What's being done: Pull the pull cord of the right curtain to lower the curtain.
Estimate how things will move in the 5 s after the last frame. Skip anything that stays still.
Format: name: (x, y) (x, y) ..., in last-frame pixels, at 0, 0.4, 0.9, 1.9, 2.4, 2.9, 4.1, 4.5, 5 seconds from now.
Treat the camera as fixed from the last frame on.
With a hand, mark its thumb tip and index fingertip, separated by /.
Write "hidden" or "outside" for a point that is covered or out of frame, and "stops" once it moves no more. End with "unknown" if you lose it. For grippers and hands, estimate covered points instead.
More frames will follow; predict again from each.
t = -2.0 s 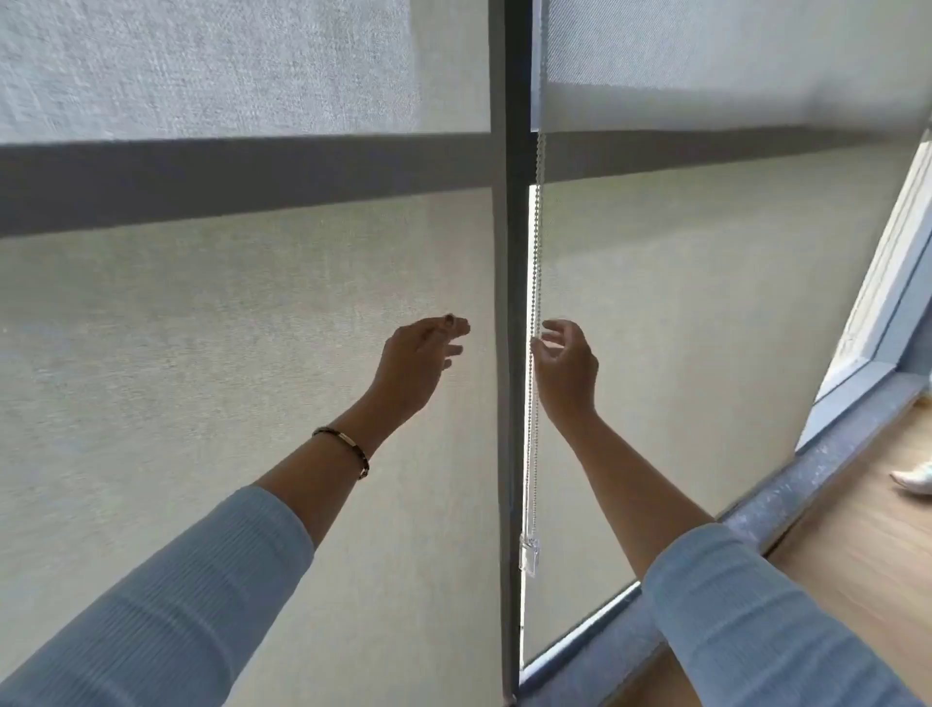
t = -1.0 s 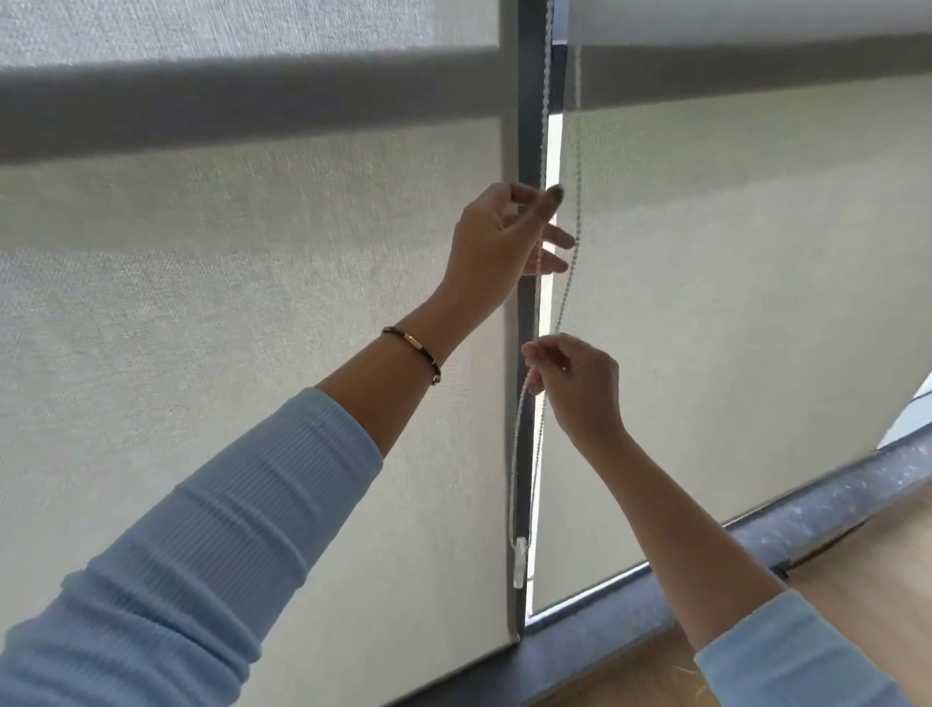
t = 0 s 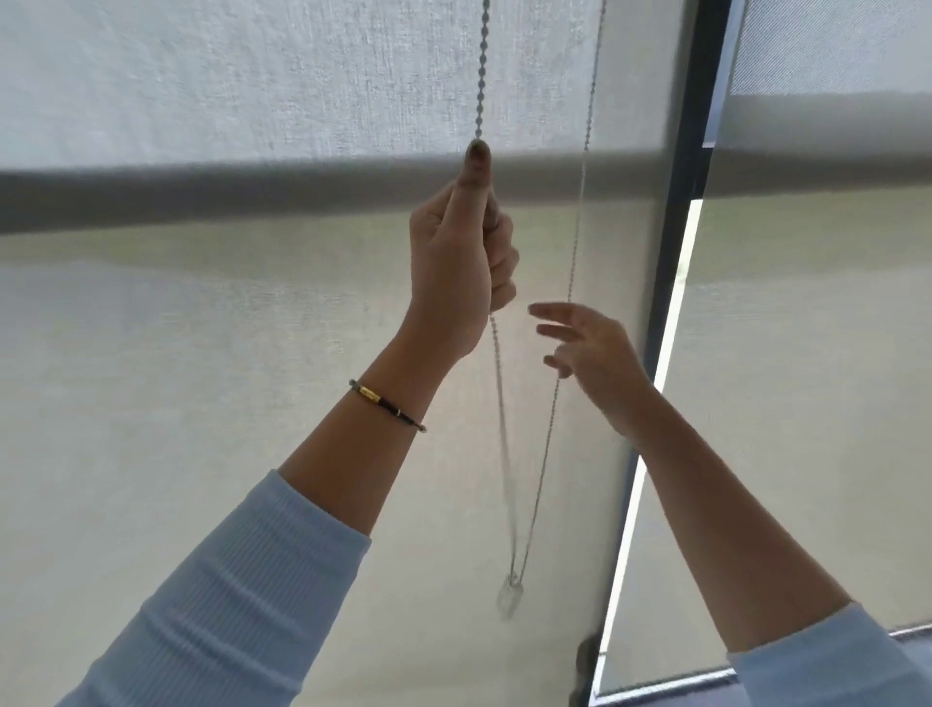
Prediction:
white beaded pull cord: (494, 321) (407, 341) (427, 322) (491, 371) hidden hidden (530, 296) (485, 309) (476, 331)
grey roller blind: (313, 335) (278, 326) (252, 337) (303, 367) hidden hidden (293, 189) (282, 124) (274, 97)
grey roller blind: (808, 321) (811, 308) (779, 319) (788, 282) hidden hidden (838, 99) (832, 72) (822, 45)
left hand: (479, 157)/(475, 234) (394, 207)/(395, 273) (423, 246)/(398, 233) (493, 393)/(477, 447) unknown
right hand: (556, 358)/(535, 307) (524, 252)/(538, 252) (514, 341)/(494, 344) (545, 376)/(505, 362) unknown

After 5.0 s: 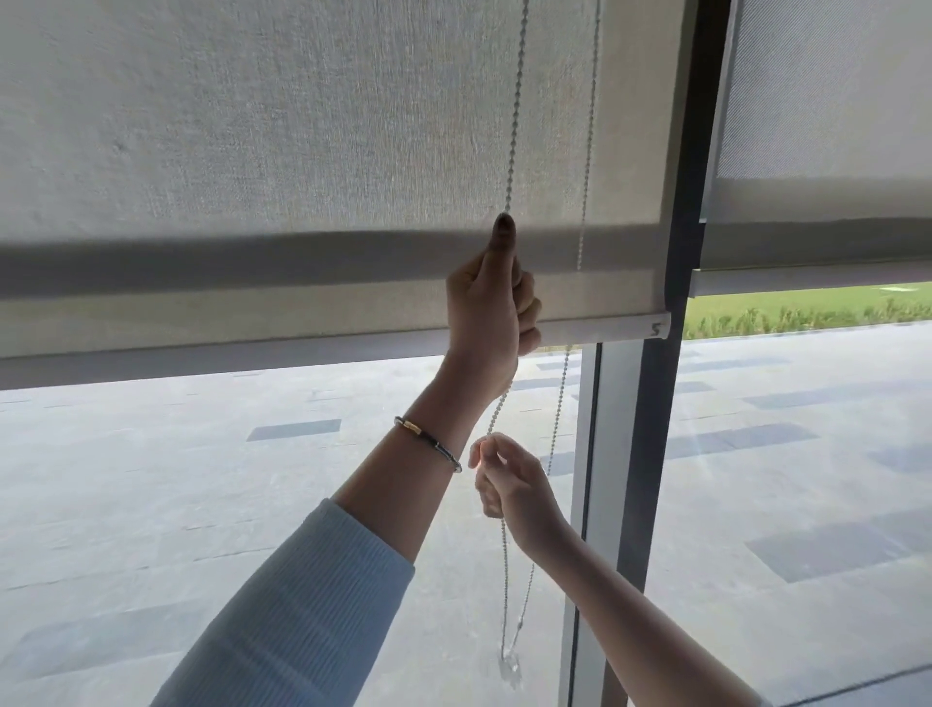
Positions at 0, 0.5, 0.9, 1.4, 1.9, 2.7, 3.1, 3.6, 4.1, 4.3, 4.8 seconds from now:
white beaded pull cord: (502, 396) (490, 357) (496, 352) (519, 330) (539, 331) (543, 334) (545, 337) (554, 346) (553, 343) (553, 351) (559, 343)
grey roller blind: (328, 182) (327, 166) (325, 154) (309, 130) (305, 132) (310, 130) (308, 122) (314, 118) (306, 110) (301, 107) (285, 92)
grey roller blind: (823, 146) (823, 143) (825, 132) (841, 75) (828, 96) (866, 94) (872, 82) (914, 93) outside outside (913, 48)
left hand: (507, 223)/(498, 290) (486, 288)/(480, 356) (492, 326)/(476, 391) (518, 346)/(501, 410) (532, 358)/(511, 422) (542, 369)/(519, 433) (538, 373)/(523, 440) (553, 380)/(530, 446) (547, 389)/(530, 454) (546, 393)/(531, 462) (551, 382)/(542, 449)
right hand: (485, 443)/(475, 471) (564, 336)/(515, 321) (607, 299)/(559, 284) (556, 140)/(504, 146) (547, 204)/(544, 184) (548, 208)/(545, 195) (549, 219)/(544, 205) (560, 231)/(557, 209) (559, 237)/(553, 219) (554, 245)/(552, 228) (570, 209)/(555, 200)

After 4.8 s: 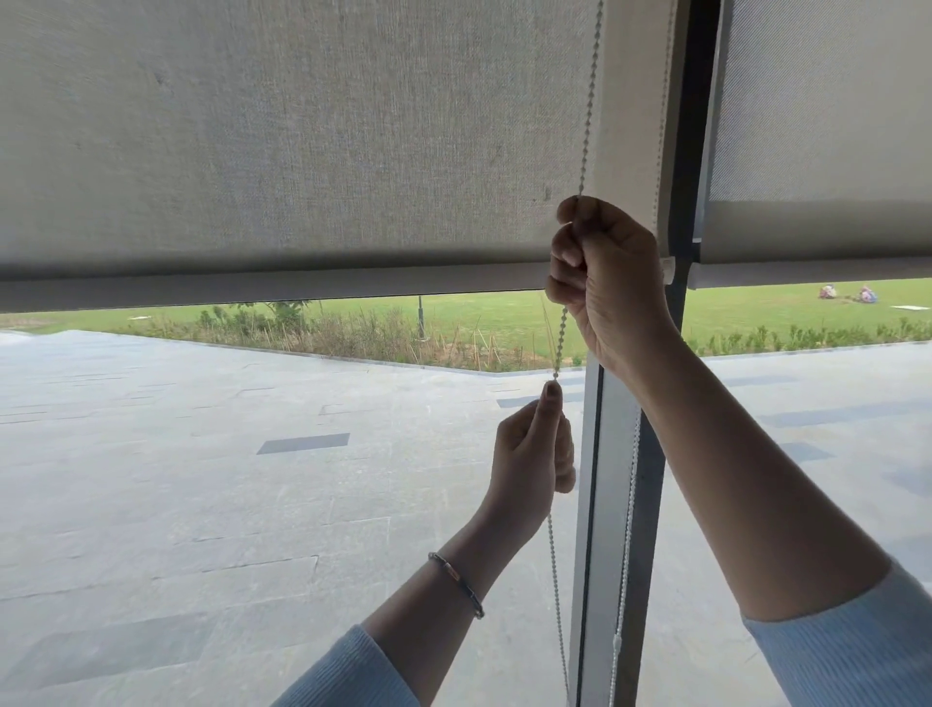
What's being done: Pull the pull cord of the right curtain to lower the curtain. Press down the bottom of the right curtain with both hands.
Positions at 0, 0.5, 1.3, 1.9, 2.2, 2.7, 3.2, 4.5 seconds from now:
white beaded pull cord: (559, 350) (697, 340) hidden hidden hidden hidden hidden hidden
left hand: (552, 385)/(544, 443) (455, 358)/(450, 329) outside unknown
right hand: (568, 233)/(554, 226) (552, 265)/(597, 212) (70, 314)/(95, 231) outside unknown

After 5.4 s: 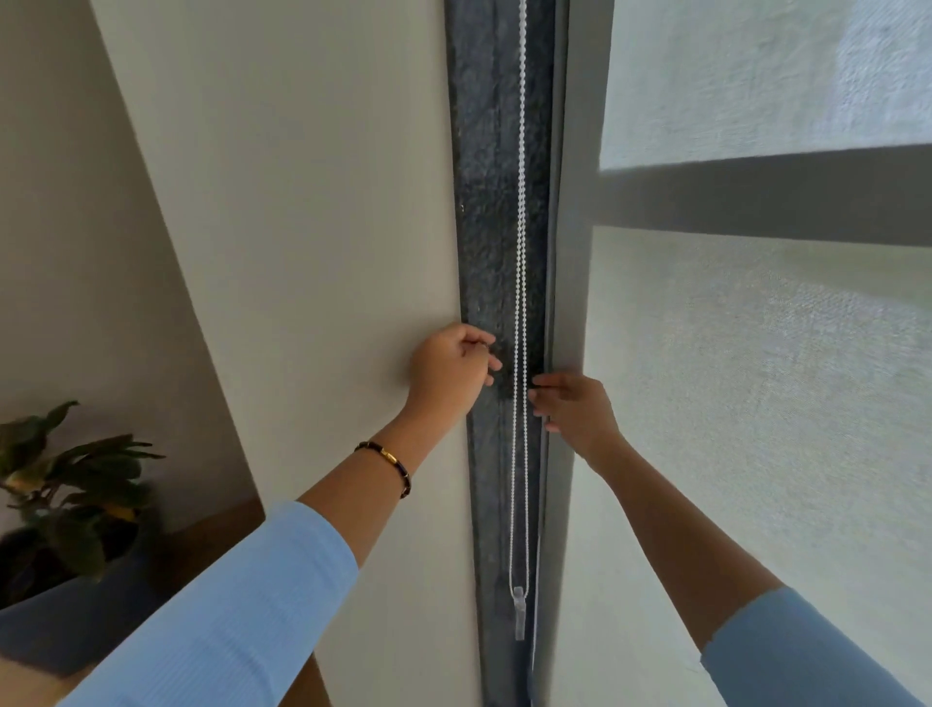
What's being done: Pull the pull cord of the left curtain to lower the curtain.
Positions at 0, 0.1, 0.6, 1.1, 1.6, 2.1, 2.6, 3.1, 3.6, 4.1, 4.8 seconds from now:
white beaded pull cord: (521, 321) (521, 321) (527, 326) (473, 382) (404, 439) (338, 412) (393, 413) (427, 290) (402, 358) (428, 369) (426, 398)
grey roller blind: (757, 350) (757, 350) (757, 350) (757, 350) outside outside outside outside outside outside outside
left hand: (475, 350)/(496, 343) (480, 345)/(500, 340) (505, 329)/(512, 335) (487, 248)/(535, 285) (436, 215)/(404, 301) (422, 452)/(409, 511) (444, 491)/(473, 574) outside (447, 259)/(432, 338) (476, 457)/(461, 508) (497, 440)/(544, 511)
right hand: (533, 399)/(533, 390) (527, 398)/(527, 391) (538, 417)/(532, 421) (513, 501)/(473, 519) (524, 560)/(501, 575) (487, 404)/(465, 381) (458, 198)/(397, 218) (498, 334)/(447, 351) (489, 504)/(465, 492) (491, 160)/(465, 167) (475, 245)/(440, 278)

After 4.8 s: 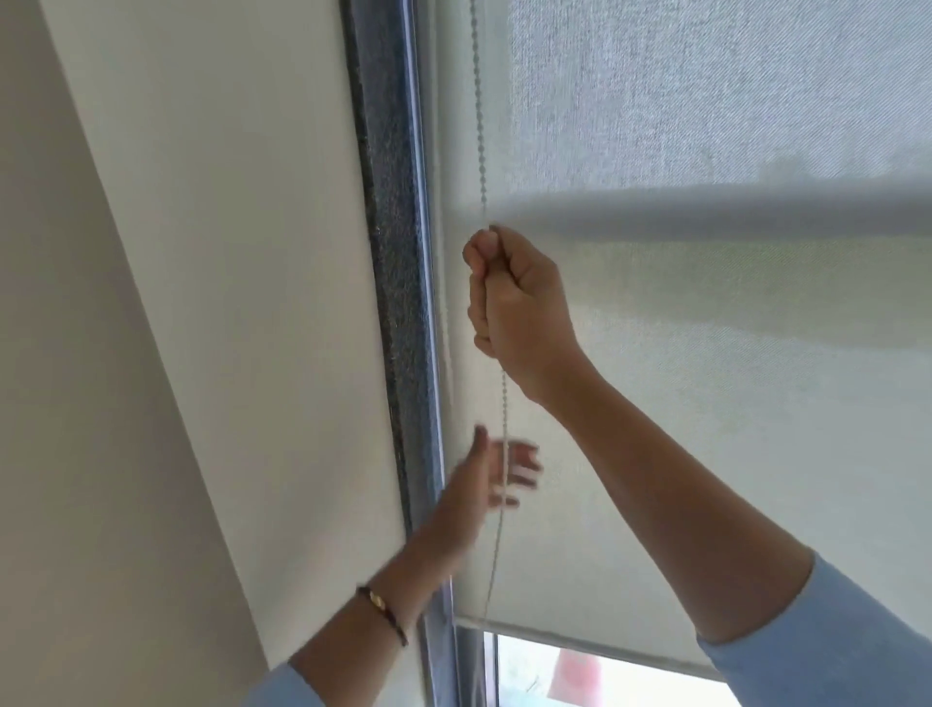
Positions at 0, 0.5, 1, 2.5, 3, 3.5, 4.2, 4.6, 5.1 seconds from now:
white beaded pull cord: (504, 379) (489, 335) (504, 338) (486, 345) (492, 292) (490, 313) (480, 324) (478, 331) (476, 337)
grey roller blind: (692, 328) (726, 296) (780, 269) (814, 174) (802, 129) (800, 91) (809, 62) (801, 50) (790, 49)
left hand: (482, 425)/(537, 464) outside/(538, 59) outside/(473, 57) (505, 513)/(493, 586) (450, 313)/(527, 328) outside (451, 72)/(452, 173) (456, 111)/(465, 211) (451, 152)/(455, 241)
right hand: (488, 249)/(482, 277) (495, 445)/(498, 473) (505, 550)/(520, 574) (491, 155)/(445, 170) (503, 343)/(495, 374) (507, 446)/(508, 477) (495, 505)/(494, 542) (496, 519)/(500, 554) (493, 528)/(491, 564)

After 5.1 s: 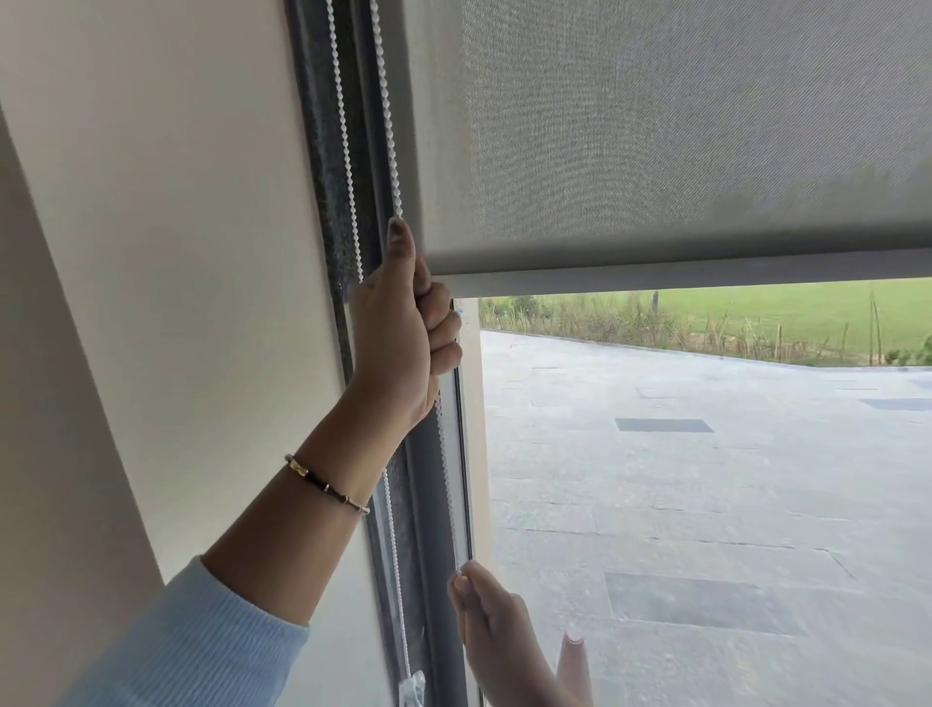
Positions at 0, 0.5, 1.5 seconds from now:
left hand: (400, 222)/(406, 301) (396, 229)/(399, 305) (423, 236)/(438, 293)

